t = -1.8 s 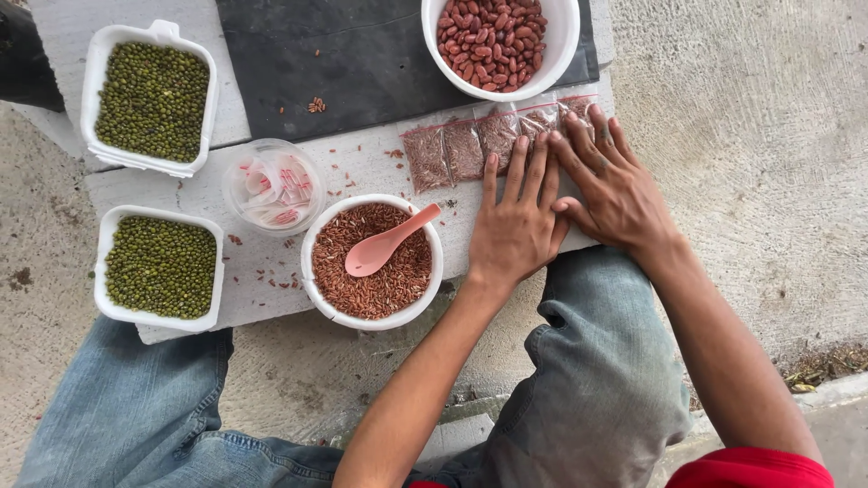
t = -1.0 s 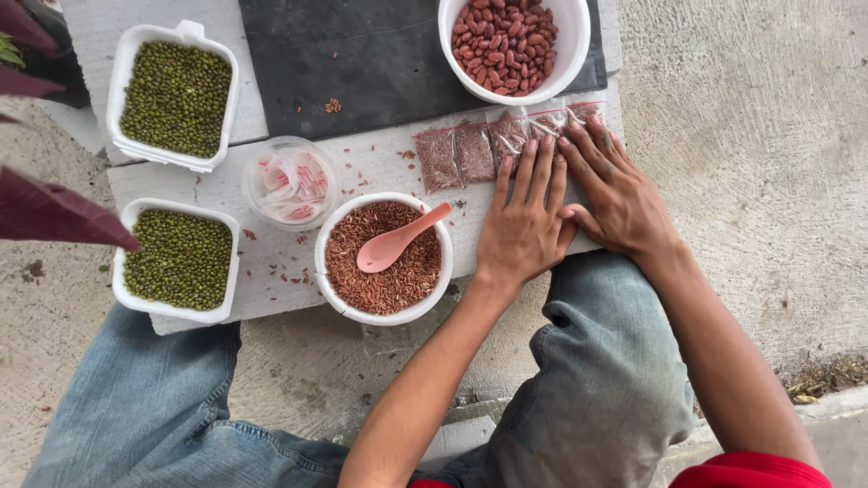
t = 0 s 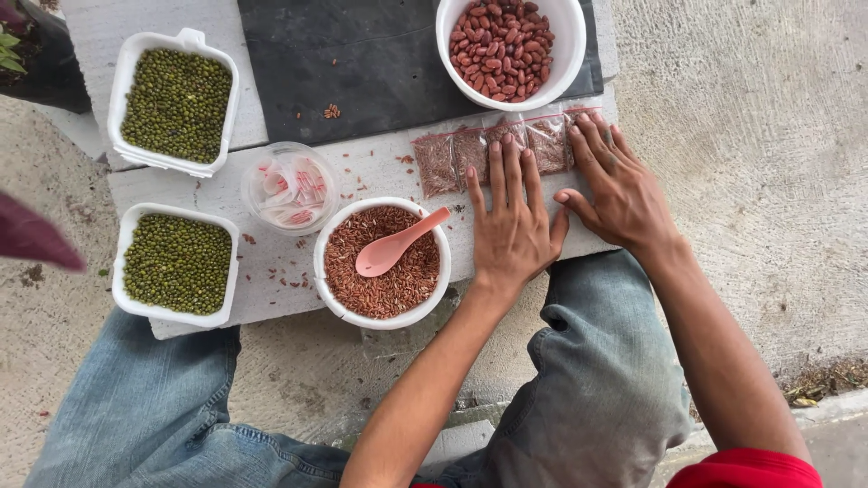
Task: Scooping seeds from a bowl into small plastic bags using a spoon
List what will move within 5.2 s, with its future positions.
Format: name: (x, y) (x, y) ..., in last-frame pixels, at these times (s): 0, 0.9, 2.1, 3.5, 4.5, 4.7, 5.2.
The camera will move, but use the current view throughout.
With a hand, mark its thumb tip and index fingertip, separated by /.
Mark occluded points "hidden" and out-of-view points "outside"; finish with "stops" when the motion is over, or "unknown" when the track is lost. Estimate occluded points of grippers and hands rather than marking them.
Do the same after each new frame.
left hand: (566, 205)/(529, 151) (551, 212)/(521, 145) outside/(317, 407) (321, 166)/(319, 154) (312, 169)/(320, 162) (308, 171)/(316, 165) (297, 155)/(303, 152)
right hand: (554, 193)/(570, 126) (531, 225)/(541, 151) (492, 284)/(505, 298) (363, 200)/(350, 185) (357, 217)/(345, 191) (354, 219)/(343, 191) (337, 219)/(334, 185)

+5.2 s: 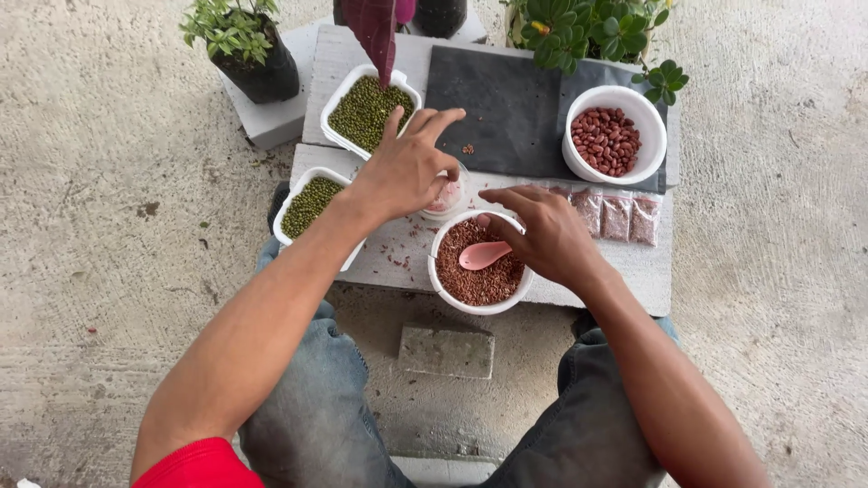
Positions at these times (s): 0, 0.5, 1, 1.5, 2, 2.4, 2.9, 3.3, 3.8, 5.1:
small clear zip bag: hidden hidden hidden (453, 191) (459, 175) (490, 202) (509, 261) (514, 279) (524, 270) (512, 283)
left hand: (444, 179)/(448, 178) (448, 204)/(450, 188) (448, 188)/(449, 186) (452, 179)/(453, 179) (456, 158)/(462, 153) (495, 184)/(507, 165) (513, 254)/(510, 232) (531, 268)/(529, 250) (532, 280)/(528, 243) (516, 274)/(552, 267)
right hand: (485, 217)/(483, 197) (461, 224)/(466, 193) (447, 221)/(460, 192) (441, 222)/(465, 203) (453, 223)/(480, 180) (501, 212)/(499, 206) (510, 281)/(519, 256) (521, 290)/(516, 278) (532, 280)/(533, 261) (517, 283)/(527, 287)

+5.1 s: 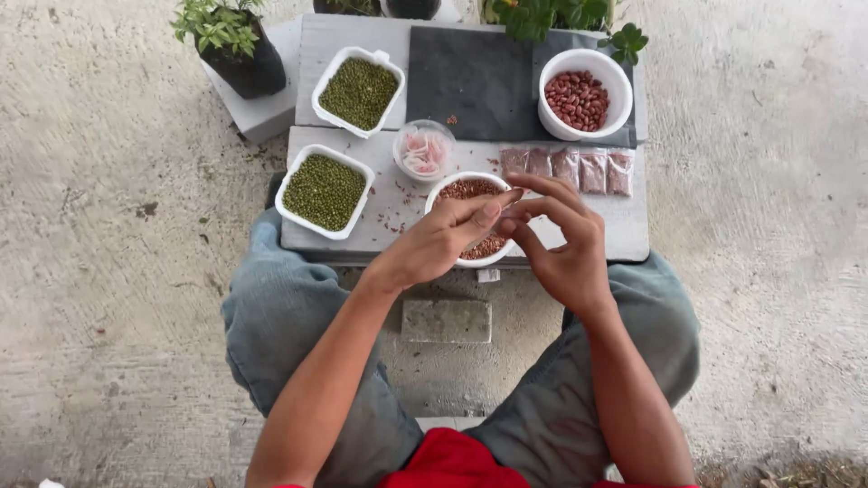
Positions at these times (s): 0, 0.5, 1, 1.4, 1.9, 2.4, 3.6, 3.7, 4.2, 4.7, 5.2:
pink plastic spoon: (502, 201) (502, 201) (502, 201) (502, 201) (498, 202) (499, 192) (511, 188) (523, 183) (527, 180) (499, 178) (508, 179)
small clear zip bag: (496, 217) (496, 225) (468, 192) (450, 173) (438, 183) (440, 190) (450, 196) (451, 199) (467, 203) (469, 199) (453, 173)
left hand: (498, 201)/(531, 200) (516, 226)/(516, 177) (499, 198)/(487, 145) (480, 170)/(442, 118) (463, 181)/(436, 137) (461, 186)/(442, 150) (469, 201)/(450, 157) (471, 205)/(452, 159) (489, 210)/(473, 164) (492, 202)/(480, 156) (462, 162)/(458, 132)
right hand: (501, 218)/(510, 219) (484, 240)/(488, 212) (492, 214)/(502, 174) (523, 177)/(554, 168) (504, 186)/(513, 181) (515, 186)/(513, 183) (551, 175)/(535, 186) (560, 171)/(542, 183) (552, 174)/(536, 179) (552, 190)/(536, 185) (528, 178)/(523, 181)

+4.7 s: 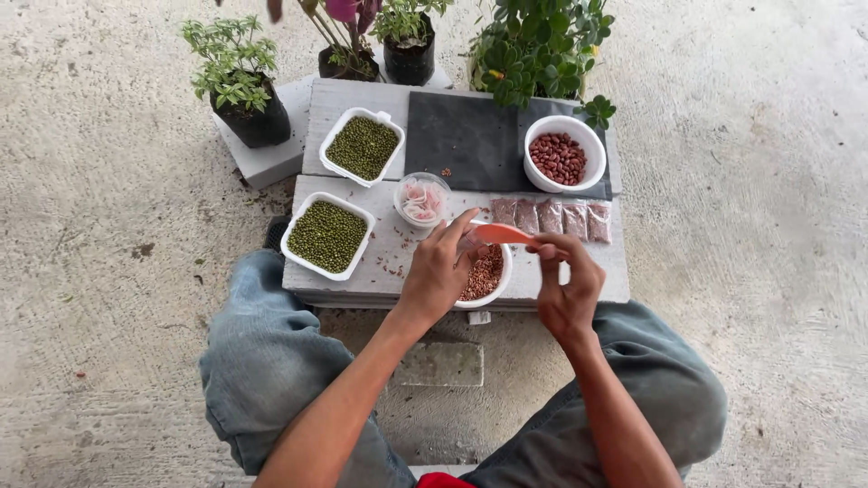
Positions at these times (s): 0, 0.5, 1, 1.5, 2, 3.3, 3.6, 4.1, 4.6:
pink plastic spoon: (510, 236) (506, 234) (497, 248) (521, 237) (512, 236) (487, 241) (486, 246) (516, 238) (500, 239)
small clear zip bag: (468, 247) (455, 224) (445, 225) (456, 240) (461, 246) (459, 236) (460, 234) (458, 242) (461, 246)
left hand: (489, 249)/(478, 208) (464, 214)/(458, 187) (453, 223)/(450, 193) (469, 243)/(453, 198) (480, 253)/(467, 204) (468, 240)/(457, 199) (468, 237)/(460, 198) (466, 244)/(457, 202) (477, 251)/(462, 204)
right hand: (544, 239)/(529, 235) (521, 227)/(516, 230) (516, 232)/(505, 239) (562, 222)/(542, 230) (552, 224)/(534, 231) (510, 237)/(505, 238) (513, 233)/(502, 241) (553, 224)/(536, 230) (535, 230)/(521, 229)

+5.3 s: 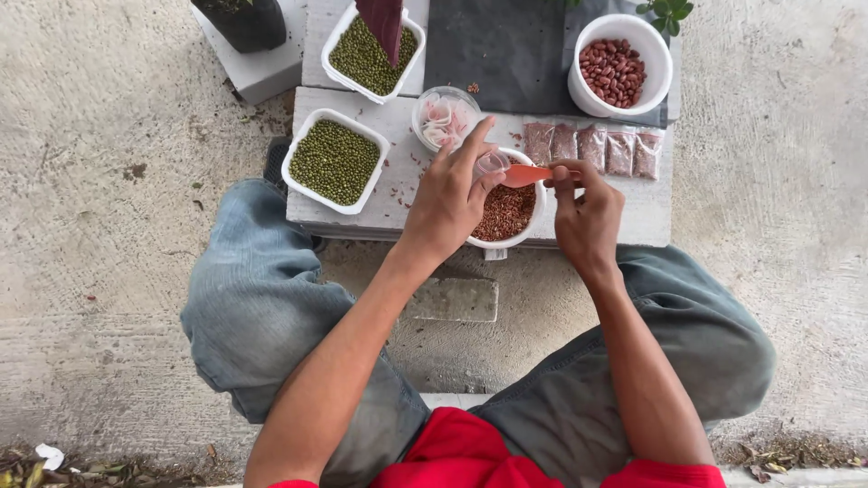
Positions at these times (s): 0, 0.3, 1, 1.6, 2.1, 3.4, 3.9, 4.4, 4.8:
pink plastic spoon: (534, 174) (519, 182) (558, 171) (545, 170) (536, 168) (517, 183) (561, 160) (552, 156) (525, 173)
small clear zip bag: (490, 168) (490, 165) (488, 171) (488, 177) (486, 177) (471, 161) (485, 166) stops
left hand: (502, 171)/(487, 118) (502, 171)/(492, 117) (499, 180)/(492, 125) (508, 188)/(498, 130) (506, 188)/(495, 130) (486, 160)/(474, 104) (497, 172)/(489, 115) stops
right hand: (560, 164)/(550, 168) (539, 171)/(531, 176) (607, 155)/(584, 164) (591, 158)/(570, 161) (572, 165)/(557, 164) (551, 164)/(538, 171) (613, 151)/(583, 156) (599, 157)/(578, 150) (545, 167)/(538, 168)

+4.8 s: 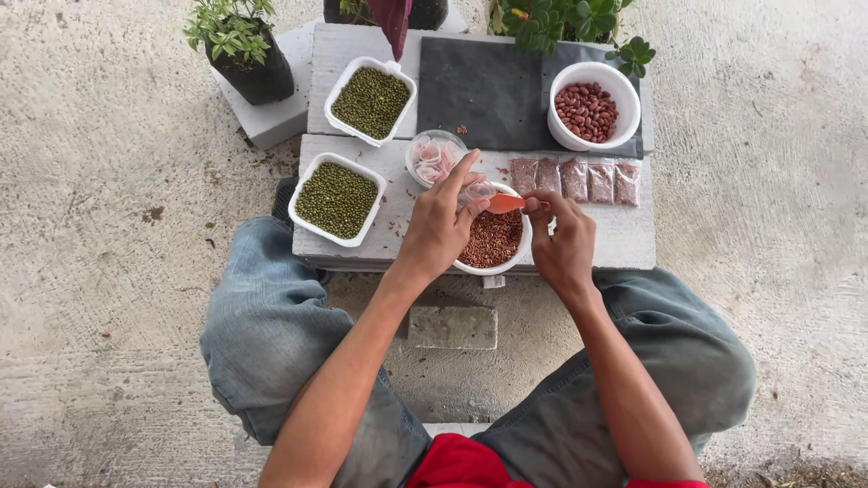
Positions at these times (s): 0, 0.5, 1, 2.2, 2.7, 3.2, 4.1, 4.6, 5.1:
pink plastic spoon: (513, 203) (510, 208) (542, 201) (519, 195) (505, 211) (535, 188) (532, 192) (519, 193) (502, 209)
right hand: (531, 197)/(524, 198) (535, 191)/(520, 201) (584, 185)/(563, 193) (552, 186)/(537, 189) (527, 195)/(515, 204) (578, 175)/(554, 183) (570, 182)/(553, 186) (551, 196)/(541, 195) (516, 198)/(512, 202)

